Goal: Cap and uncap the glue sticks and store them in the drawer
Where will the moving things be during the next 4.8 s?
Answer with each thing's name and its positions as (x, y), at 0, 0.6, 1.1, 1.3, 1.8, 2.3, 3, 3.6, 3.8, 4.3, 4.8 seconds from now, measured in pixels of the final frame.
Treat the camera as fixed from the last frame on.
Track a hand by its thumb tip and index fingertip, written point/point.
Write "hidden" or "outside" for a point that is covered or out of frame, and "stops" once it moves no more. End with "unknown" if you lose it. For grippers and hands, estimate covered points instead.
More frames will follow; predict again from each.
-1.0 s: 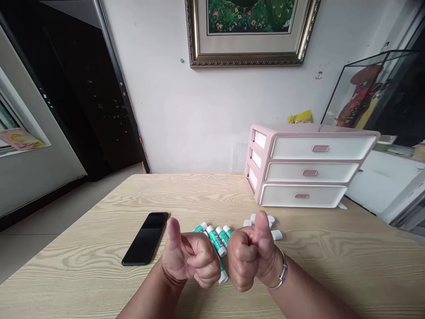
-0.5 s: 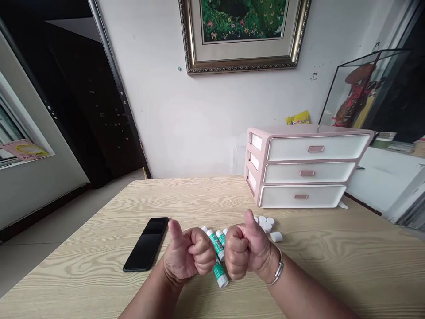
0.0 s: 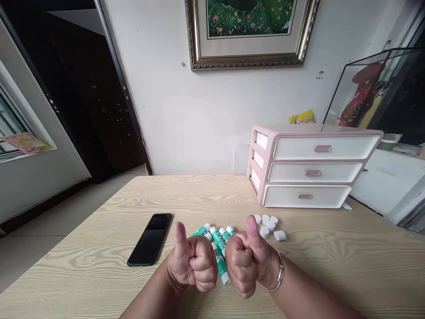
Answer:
left hand: (178, 220)/(190, 258) (179, 220)/(190, 258) (179, 218)/(190, 256) (179, 219)/(189, 255) (179, 220)/(190, 255) (179, 219)/(189, 255) (200, 216)/(194, 232) (206, 264)/(206, 258) (208, 278)/(208, 272) (223, 267)/(214, 266) (221, 267)/(213, 263)
right hand: (244, 213)/(248, 252) (250, 208)/(252, 249) (248, 208)/(250, 247) (249, 208)/(250, 247) (251, 209)/(250, 248) (252, 210)/(249, 247) (230, 203)/(238, 216) (253, 228)/(253, 229) (270, 236)/(270, 236) (284, 239)/(282, 230) (281, 241)/(276, 230)

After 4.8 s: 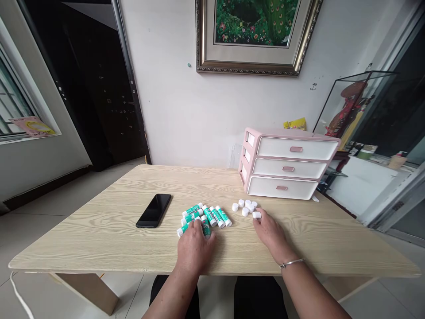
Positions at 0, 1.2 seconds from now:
white glue stick cap: (256, 214) (240, 205)
right hand: (257, 218)/(255, 211) (238, 206)/(236, 203)

